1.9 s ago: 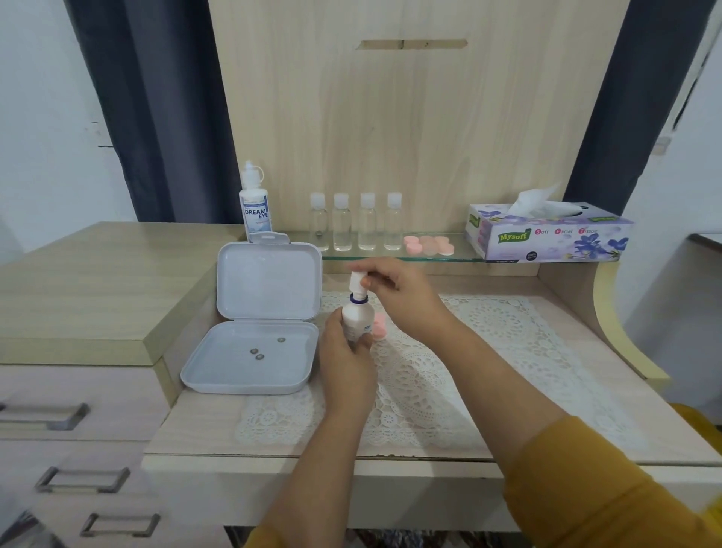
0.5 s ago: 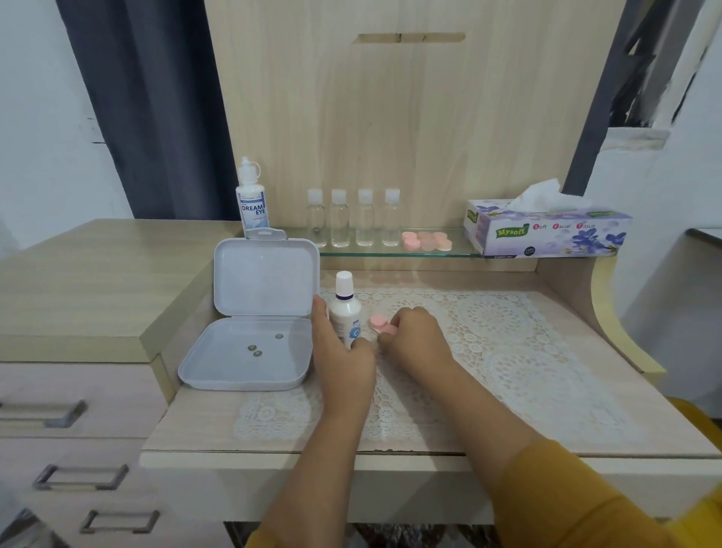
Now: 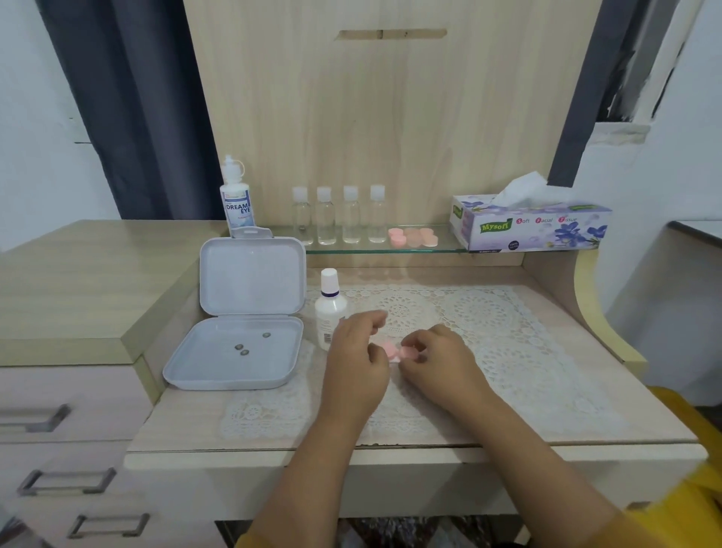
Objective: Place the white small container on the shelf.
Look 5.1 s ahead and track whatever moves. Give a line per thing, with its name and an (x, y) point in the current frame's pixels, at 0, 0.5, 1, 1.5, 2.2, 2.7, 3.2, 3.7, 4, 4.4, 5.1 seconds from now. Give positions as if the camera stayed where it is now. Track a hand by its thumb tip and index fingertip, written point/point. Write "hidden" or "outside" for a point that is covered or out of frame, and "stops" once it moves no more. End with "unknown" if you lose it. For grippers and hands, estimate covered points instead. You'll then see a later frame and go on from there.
pink lens case cap: (408, 353) (414, 355) (415, 358) (414, 358) (414, 358) (428, 349) hidden hidden hidden hidden hidden
left hand: (368, 352)/(386, 314) (397, 353)/(392, 333) (399, 355)/(399, 342) (396, 353)/(396, 337) (396, 354)/(397, 343) (396, 354)/(398, 337) (391, 352)/(397, 336) (402, 355)/(388, 352) (388, 356)/(394, 326) (390, 357)/(397, 329) (365, 348)/(377, 334)
right hand: (406, 351)/(399, 344) (394, 360)/(408, 345) (404, 359)/(401, 353) (400, 358)/(412, 325) (411, 351)/(411, 323) (425, 352)/(416, 328) (406, 354)/(404, 344) (402, 352)/(401, 345) (404, 353)/(401, 347) (404, 354)/(401, 346) (412, 354)/(404, 344)

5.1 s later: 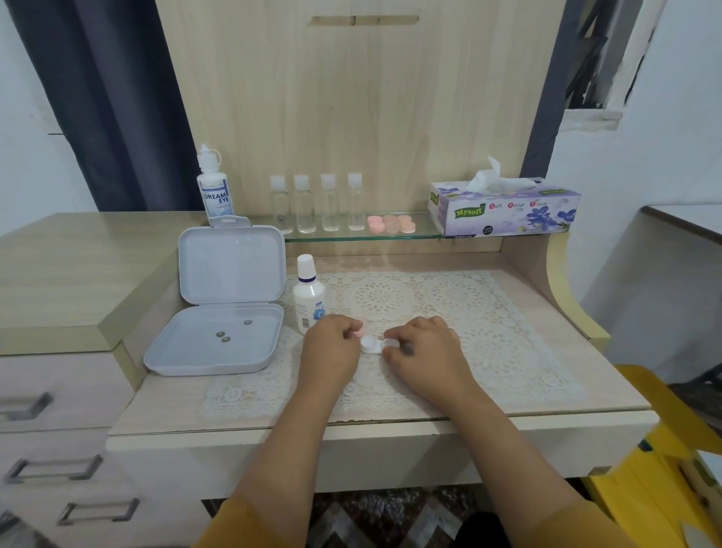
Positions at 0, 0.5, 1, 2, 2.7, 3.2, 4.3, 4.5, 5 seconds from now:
white contact lens case base: (380, 345) (379, 344) (376, 343) (342, 328) (247, 322) (249, 329) (242, 320) (244, 319) (274, 304)
left hand: (343, 332)/(356, 319) (340, 331)/(359, 315) (375, 358)/(366, 332) (333, 337)/(335, 327) (241, 329)/(238, 323) (226, 347)/(233, 341) (214, 335)/(225, 329) (224, 335)/(225, 329) (273, 321)/(258, 316)
right hand: (388, 336)/(381, 328) (388, 337)/(383, 327) (382, 341)/(377, 329) (389, 330)/(386, 337) (389, 335)/(386, 345) (388, 335)/(385, 346) (388, 335)/(384, 345) (388, 335)/(384, 346) (418, 319)/(396, 309)

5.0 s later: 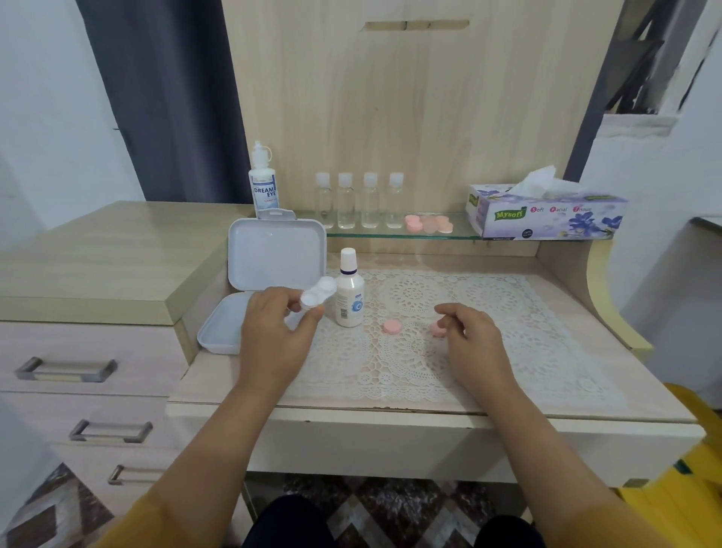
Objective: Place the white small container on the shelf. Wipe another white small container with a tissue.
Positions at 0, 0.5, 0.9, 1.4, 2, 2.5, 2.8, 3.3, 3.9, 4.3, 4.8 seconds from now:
white contact lens case base: (318, 293) (414, 335) (414, 339) (414, 338) (416, 337) (416, 337) (415, 337) (416, 332) (413, 330) (411, 328) (408, 326)
white tissue: (541, 183) (541, 183) (541, 183) (541, 183) (551, 141) (558, 110) (510, 166) (454, 239) (423, 309) (420, 309) (423, 321)
left hand: (317, 308)/(304, 303) (414, 336)/(402, 332) (408, 344)/(408, 336) (410, 342)/(410, 335) (412, 340)/(411, 334) (412, 338)/(412, 332) (411, 341)/(410, 334) (411, 336)/(411, 330) (406, 336)/(407, 334) (408, 335)/(416, 318) (409, 336)/(416, 325)
right hand: (455, 316)/(433, 306) (453, 318)/(437, 306) (451, 314)/(436, 305) (507, 213)/(495, 220) (538, 188)/(534, 193) (575, 123)/(573, 95) (514, 191)/(527, 177) (496, 257)/(471, 239) (434, 333)/(429, 330) (425, 329)/(422, 333) (427, 327)/(419, 321)

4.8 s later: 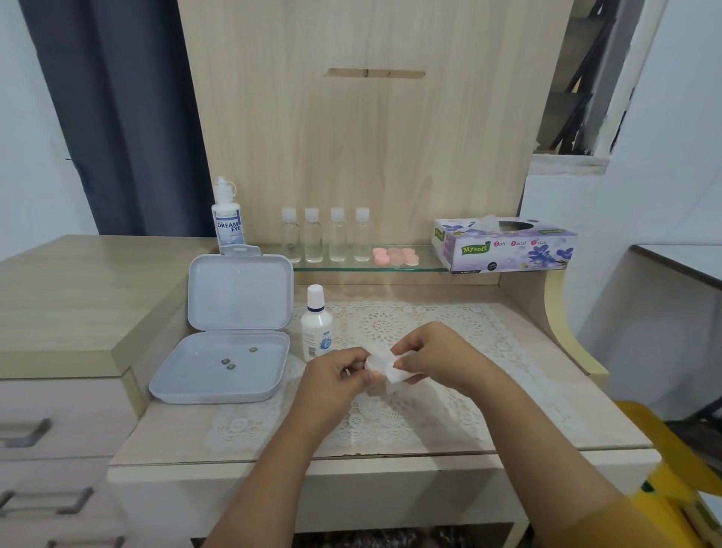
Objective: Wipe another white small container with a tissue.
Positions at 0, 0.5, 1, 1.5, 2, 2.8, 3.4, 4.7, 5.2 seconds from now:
white contact lens case base: (377, 364) (377, 365) hidden hidden hidden (368, 357) hidden (362, 358) (362, 354)
white tissue: (390, 365) (381, 364) (356, 352) (366, 349) (368, 357) (375, 350) (353, 343) (354, 338) (386, 325)
left hand: (379, 374)/(385, 363) (377, 374)/(386, 359) (357, 375)/(360, 380) (362, 372)/(369, 378) (376, 372)/(377, 363) (373, 369)/(376, 357) (371, 368)/(364, 373) (369, 368)/(366, 354) (369, 363)/(363, 343)
right hand: (396, 363)/(389, 357) (402, 362)/(391, 372) (376, 360)/(357, 357) (373, 358)/(366, 358) (407, 344)/(385, 361) (378, 336)/(375, 344) (381, 361)/(369, 361) (376, 344)/(366, 344) (373, 337)/(380, 324)

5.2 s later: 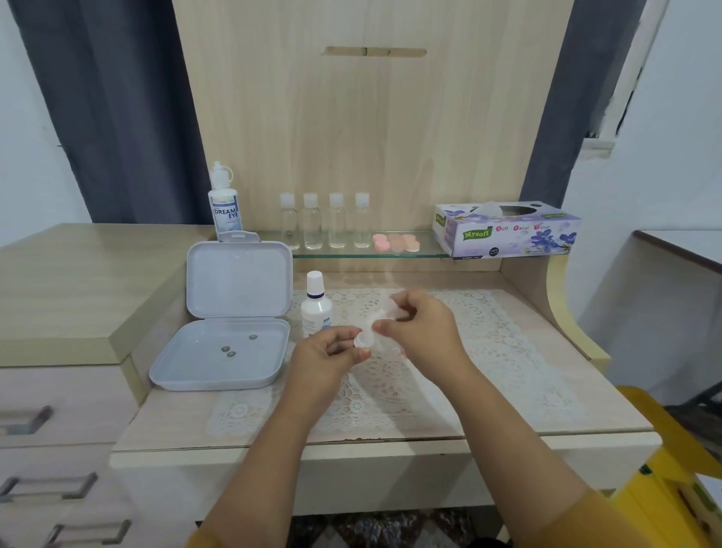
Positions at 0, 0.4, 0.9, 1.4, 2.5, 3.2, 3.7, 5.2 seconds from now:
white contact lens case base: (362, 340) (362, 340) (362, 340) (362, 340) (363, 338) (371, 348) (371, 344) (380, 345)
white tissue: (387, 311) (363, 343) (361, 339) (386, 328) (407, 335) (382, 349) (398, 341) (407, 329)
left hand: (370, 349)/(363, 329) (362, 355)/(366, 336) (359, 360)/(367, 339) (364, 352)/(361, 332) (351, 341)/(351, 326) (365, 352)/(369, 331) (364, 350)/(365, 331) (369, 354)/(365, 343)
right hand: (373, 323)/(381, 310) (366, 339)/(375, 344) (367, 338)/(361, 337) (392, 317)/(385, 314) (407, 325)/(404, 318) (387, 348)/(378, 344) (393, 340)/(389, 330) (408, 332)/(401, 311)

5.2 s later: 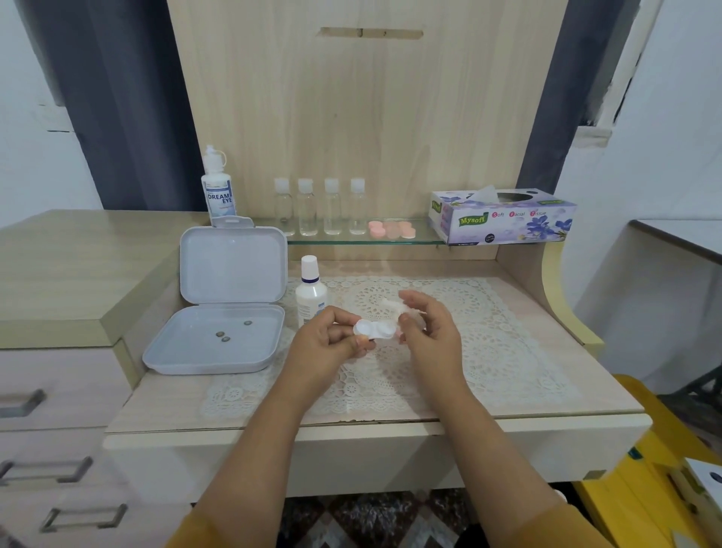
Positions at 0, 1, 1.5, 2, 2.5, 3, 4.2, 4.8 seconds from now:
white contact lens case base: (375, 329) (364, 330) (363, 329) (361, 325) (358, 331) (362, 335) (365, 334) (373, 326)
white tissue: (402, 313) (376, 333) (376, 335) (386, 327) (364, 331) (378, 336) (379, 336) (386, 316)
left hand: (364, 337)/(360, 327) (354, 332)/(353, 321) (360, 334)/(359, 312) (356, 333)/(354, 313) (361, 341)/(366, 317) (365, 348)/(364, 324) (366, 343)/(358, 334) (367, 330)/(368, 309)
right hand: (403, 316)/(396, 295) (375, 340)/(374, 325) (376, 344)/(375, 329) (378, 327)/(377, 321) (370, 333)/(359, 313) (377, 337)/(375, 319) (372, 336)/(371, 321) (400, 317)/(393, 306)

